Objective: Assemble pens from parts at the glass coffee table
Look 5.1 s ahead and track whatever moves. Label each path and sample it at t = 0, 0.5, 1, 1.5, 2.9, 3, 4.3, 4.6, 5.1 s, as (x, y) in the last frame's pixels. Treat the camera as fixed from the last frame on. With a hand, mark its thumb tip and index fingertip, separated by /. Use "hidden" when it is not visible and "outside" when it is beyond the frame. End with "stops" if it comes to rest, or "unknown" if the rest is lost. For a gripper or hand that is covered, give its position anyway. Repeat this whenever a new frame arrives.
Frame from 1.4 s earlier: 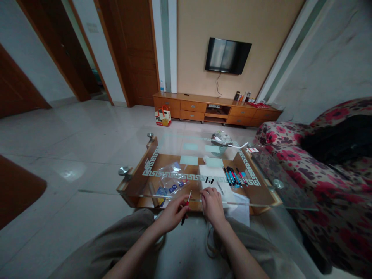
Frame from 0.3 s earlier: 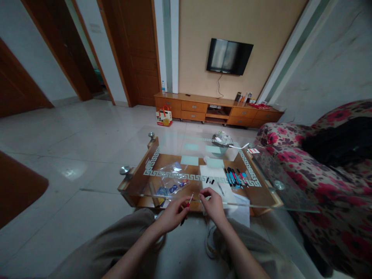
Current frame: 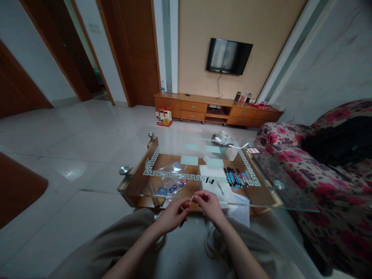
right hand: (196, 196)/(195, 195) (196, 196)/(197, 195) (195, 197)/(197, 196) (196, 196)/(197, 196) (197, 197)/(197, 193) (197, 197)/(197, 193) (195, 200)/(194, 195) (195, 200)/(194, 195) (198, 194)/(199, 187)

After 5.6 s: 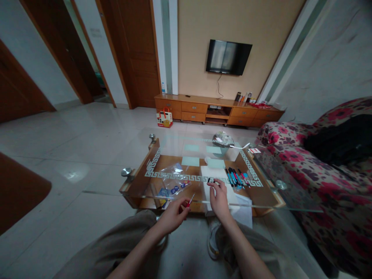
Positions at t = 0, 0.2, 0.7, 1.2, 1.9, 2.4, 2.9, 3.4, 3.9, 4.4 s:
black pen grip section: (209, 181) (209, 181) (209, 181) (206, 191) (202, 193) (198, 198) (195, 201) (194, 202) (195, 205) (194, 206)
right hand: (213, 188)/(208, 184) (211, 191)/(205, 181) (212, 192)/(206, 179) (208, 190)/(208, 187) (206, 190)/(207, 187) (202, 194)/(201, 191) (198, 198)/(198, 196) (197, 199)/(198, 199) (197, 200)/(200, 208) (197, 202)/(199, 208)

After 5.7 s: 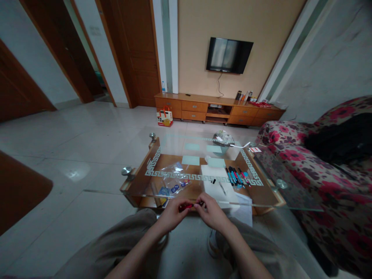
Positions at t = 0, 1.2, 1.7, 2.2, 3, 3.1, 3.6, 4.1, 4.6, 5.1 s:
black pen grip section: (198, 204) (201, 195) (197, 192) (197, 191) (196, 189) (195, 189) (194, 190) stops
right hand: (197, 205)/(198, 206) (199, 196)/(199, 199) (199, 198)/(198, 197) (200, 200)/(199, 197) (200, 203)/(198, 199) (199, 203)/(198, 199) (199, 203)/(198, 199) (199, 203)/(197, 199) (199, 204)/(197, 200) (198, 207)/(197, 202)

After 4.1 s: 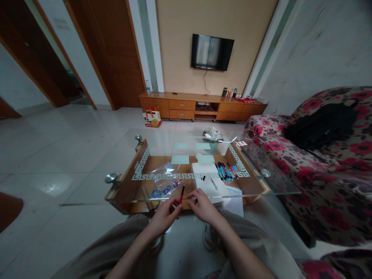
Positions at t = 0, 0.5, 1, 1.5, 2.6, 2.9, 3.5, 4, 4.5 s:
red pen barrel: (181, 199) (180, 200) (183, 202) (188, 189) (189, 174) (188, 174) (186, 177) (187, 178) (190, 182)
black pen grip section: (183, 190) (182, 191) (184, 192) (191, 179) (193, 166) (191, 166) (192, 168) (192, 170) (197, 174)
thin pen refill: (214, 184) (214, 184) (214, 184) (214, 184) hidden hidden (205, 174) (207, 171) (208, 167)
left hand: (183, 206)/(182, 206) (183, 206)/(182, 207) (188, 208)/(186, 207) (191, 198)/(191, 197) (191, 180)/(189, 181) (189, 180)/(187, 180) (188, 182)/(185, 182) (189, 183)/(185, 182) (191, 187)/(188, 185)
right hand: (190, 202)/(188, 198) (190, 203)/(188, 199) (189, 206)/(187, 201) (190, 212)/(187, 204) (209, 176)/(205, 168) (206, 180)/(208, 170) (204, 179)/(204, 174) (208, 172)/(206, 170) (209, 168)/(210, 167)

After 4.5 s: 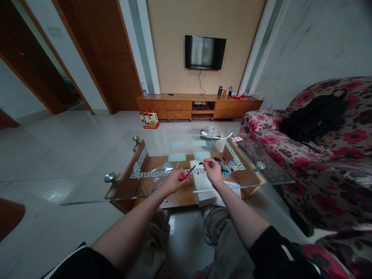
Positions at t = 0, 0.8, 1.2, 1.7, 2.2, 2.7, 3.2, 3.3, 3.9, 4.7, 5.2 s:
thin pen refill: (203, 163) (202, 164) (201, 165) (200, 166) (200, 168) (205, 165) (204, 165) (204, 166) (199, 167) (198, 169) (197, 170)
left hand: (187, 181)/(183, 179) (188, 182)/(184, 180) (188, 182)/(184, 180) (187, 179)/(186, 179) (188, 178)/(194, 174) (186, 176)/(190, 173) (186, 176)/(190, 174) (186, 176)/(190, 174) (186, 176)/(190, 175) stops
right hand: (203, 162)/(205, 161) (200, 163)/(202, 162) (200, 164)/(201, 162) (199, 166)/(199, 163) (196, 170)/(196, 168) (202, 166)/(204, 164) (201, 164)/(204, 163) (201, 164)/(203, 164) (198, 166)/(200, 165) stops

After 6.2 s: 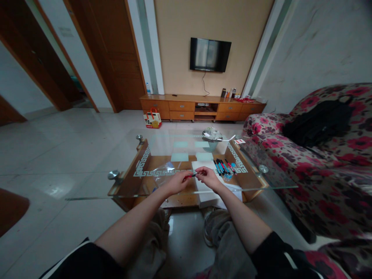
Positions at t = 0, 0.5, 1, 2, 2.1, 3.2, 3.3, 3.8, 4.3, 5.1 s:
small black pen tip cap: (201, 174) (201, 174) (201, 174) (201, 175) (200, 175) (193, 176) stops
right hand: (197, 175)/(196, 172) (194, 177)/(195, 173) (204, 171)/(203, 168) (201, 177)/(198, 174) (201, 176)/(198, 174) (193, 178)/(192, 176) (193, 178)/(193, 177) (194, 178)/(193, 176) (195, 174)/(195, 181) (194, 175)/(195, 178)

